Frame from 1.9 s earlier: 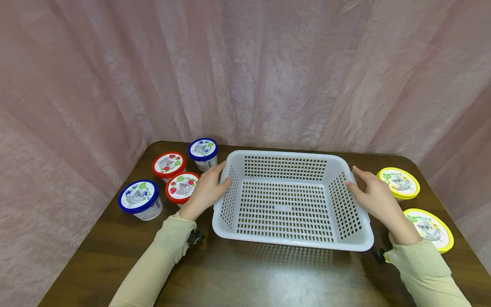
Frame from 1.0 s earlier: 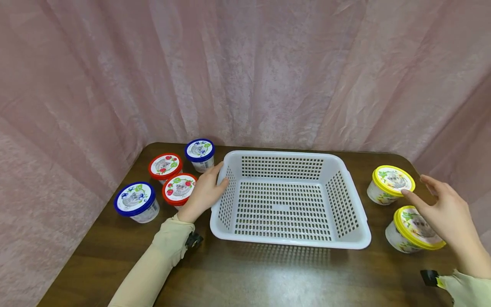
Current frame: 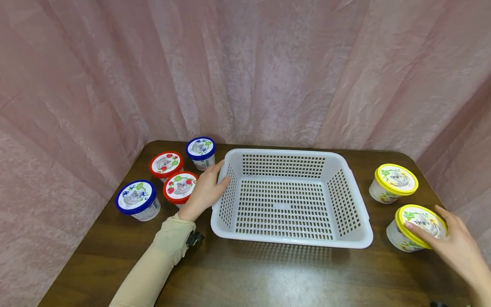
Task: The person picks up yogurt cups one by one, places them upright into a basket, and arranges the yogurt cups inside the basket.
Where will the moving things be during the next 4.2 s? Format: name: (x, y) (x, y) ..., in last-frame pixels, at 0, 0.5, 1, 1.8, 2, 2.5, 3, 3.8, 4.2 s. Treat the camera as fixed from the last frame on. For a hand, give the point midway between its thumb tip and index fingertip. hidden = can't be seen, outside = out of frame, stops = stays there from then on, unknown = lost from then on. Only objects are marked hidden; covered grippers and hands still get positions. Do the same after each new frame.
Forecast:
yogurt cup with yellow lid: (414, 229) (414, 229) (414, 229) (421, 212) (417, 198) (381, 164) (344, 144) (308, 133) (295, 132)
right hand: (421, 214) (419, 217) (419, 219) (425, 204) (419, 190) (383, 156) (345, 138) (307, 127) (292, 126)

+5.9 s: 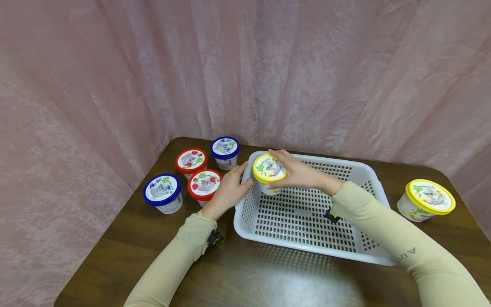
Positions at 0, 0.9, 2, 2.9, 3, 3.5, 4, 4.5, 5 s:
right hand: (265, 167) (264, 174) (266, 175) (274, 164) (278, 161) (302, 152) (331, 143) (368, 135) (395, 140)

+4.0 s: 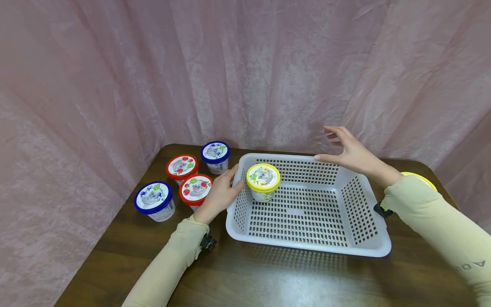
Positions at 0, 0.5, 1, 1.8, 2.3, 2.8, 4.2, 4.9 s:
yogurt cup with yellow lid: (417, 181) (417, 181) (417, 181) (417, 181) (417, 181) (417, 181) (406, 189) (409, 178)
right hand: (317, 142) (351, 132) (376, 136) (419, 147) (421, 164) (417, 178) (410, 183) (417, 173)

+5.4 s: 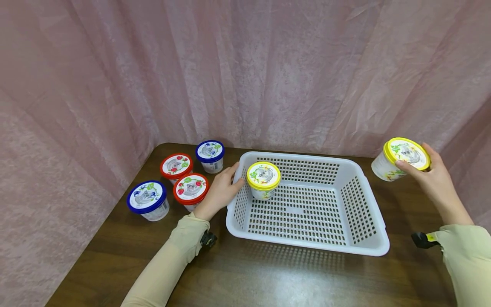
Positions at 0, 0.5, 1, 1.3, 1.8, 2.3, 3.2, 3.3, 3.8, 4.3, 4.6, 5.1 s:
yogurt cup with yellow lid: (401, 159) (382, 139) (357, 134) (350, 136) (331, 141) (298, 154) (267, 184) (265, 187) (261, 200) (260, 208) (260, 212) (259, 213)
right hand: (408, 153) (391, 133) (364, 127) (356, 128) (334, 135) (298, 148) (264, 180) (263, 182) (259, 194) (257, 202) (257, 207) (256, 208)

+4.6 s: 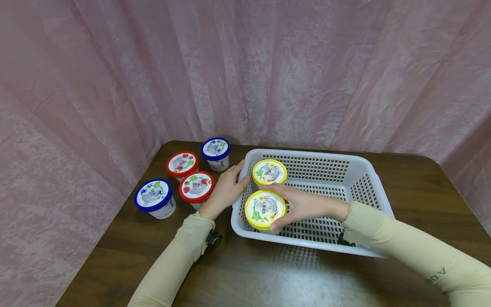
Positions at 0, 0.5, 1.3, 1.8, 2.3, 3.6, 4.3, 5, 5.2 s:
right hand: (263, 206) (262, 207) (262, 206) (262, 205) (262, 206) (274, 189) (311, 172) (346, 169) (355, 172)

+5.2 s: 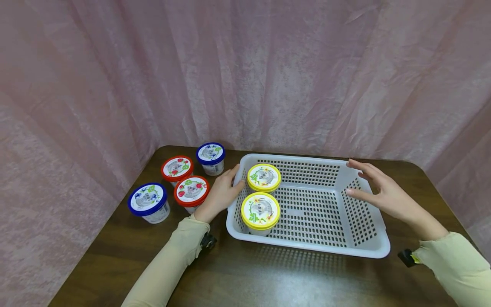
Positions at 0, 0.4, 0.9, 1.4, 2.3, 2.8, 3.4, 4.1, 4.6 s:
left hand: (240, 171) (240, 171) (240, 171) (240, 171) (240, 171) (241, 169) (201, 159) (150, 152) (146, 169)
right hand: (345, 176) (356, 182) (360, 185) (360, 189) stops

